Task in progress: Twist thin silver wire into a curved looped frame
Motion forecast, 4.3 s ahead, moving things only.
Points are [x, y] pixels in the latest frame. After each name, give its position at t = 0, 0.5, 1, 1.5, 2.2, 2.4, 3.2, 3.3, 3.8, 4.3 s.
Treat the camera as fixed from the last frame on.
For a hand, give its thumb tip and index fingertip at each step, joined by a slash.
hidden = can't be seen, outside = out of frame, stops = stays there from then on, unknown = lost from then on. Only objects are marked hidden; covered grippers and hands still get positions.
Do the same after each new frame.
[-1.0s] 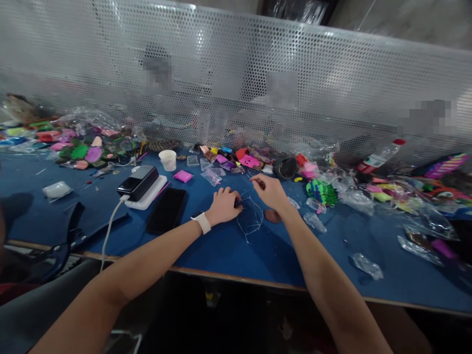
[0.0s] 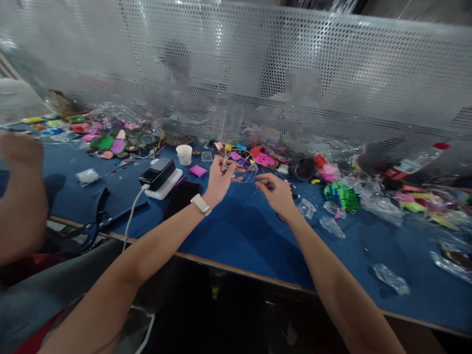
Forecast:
leaf-shaped silver wire frame: [241, 167] [240, 163] [245, 168] [247, 172] [255, 172] [253, 172] [250, 173] [250, 173] [248, 169] [252, 172]
left hand: [237, 162]/[225, 165] [234, 158]/[220, 167] [237, 161]/[221, 169] [243, 165]/[227, 170] [249, 176]/[243, 172] [251, 177]/[244, 173] stops
right hand: [255, 183]/[254, 179] [251, 180]/[261, 168] [252, 180]/[260, 168] [254, 179]/[263, 164] [264, 175]/[277, 162] [265, 173]/[281, 159] [260, 176]/[273, 159] [259, 176]/[271, 160] [264, 174]/[259, 175] [266, 174]/[260, 175]

